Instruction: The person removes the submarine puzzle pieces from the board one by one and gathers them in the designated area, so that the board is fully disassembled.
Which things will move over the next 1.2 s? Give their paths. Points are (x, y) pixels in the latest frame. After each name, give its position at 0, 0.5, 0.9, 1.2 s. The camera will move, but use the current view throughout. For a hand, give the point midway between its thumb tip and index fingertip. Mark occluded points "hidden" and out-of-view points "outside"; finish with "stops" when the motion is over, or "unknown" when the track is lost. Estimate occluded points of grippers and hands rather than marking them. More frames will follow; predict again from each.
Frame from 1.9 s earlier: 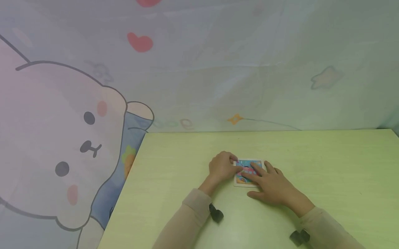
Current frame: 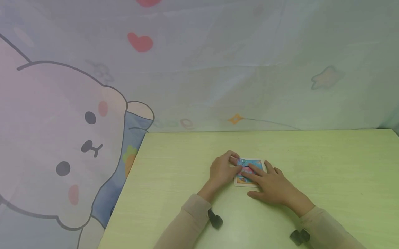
blue corner puzzle piece with purple mark: (241, 162) (228, 159) (205, 159) (196, 160)
left hand: (236, 160) (224, 156) (203, 157) (195, 157)

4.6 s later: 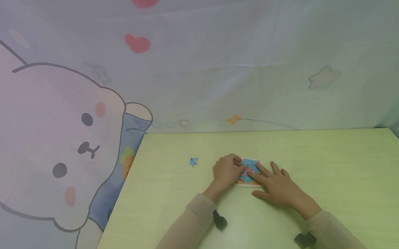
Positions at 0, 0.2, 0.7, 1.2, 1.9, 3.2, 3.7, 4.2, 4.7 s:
blue edge puzzle piece with two tabs: (248, 163) (248, 162) (248, 161) (230, 159) (206, 161) hidden (206, 162) stops
left hand: (239, 161) (239, 160) (237, 159) (222, 157) (199, 158) (223, 161) (242, 162) (248, 164) (249, 165)
right hand: (246, 178) (245, 178) (246, 178) (246, 178) (246, 178) (250, 182) (250, 187) stops

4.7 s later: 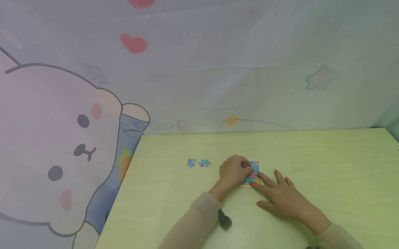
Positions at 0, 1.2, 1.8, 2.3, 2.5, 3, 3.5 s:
blue corner puzzle piece with pink spot: (255, 165) (256, 164) (241, 162) (218, 164) stops
left hand: (247, 165) (248, 164) (235, 162) (214, 163) (212, 163) (212, 163) (216, 163)

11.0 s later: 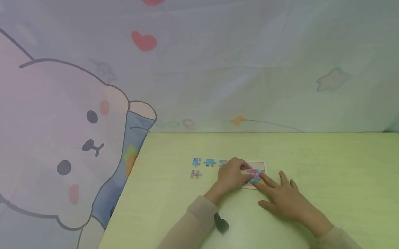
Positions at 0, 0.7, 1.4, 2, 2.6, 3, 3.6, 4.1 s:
pink puzzle piece: (252, 173) (253, 171) (231, 171) (210, 174) stops
left hand: (247, 170) (247, 168) (228, 167) (209, 169) (206, 168) (207, 168) (226, 168) (245, 168)

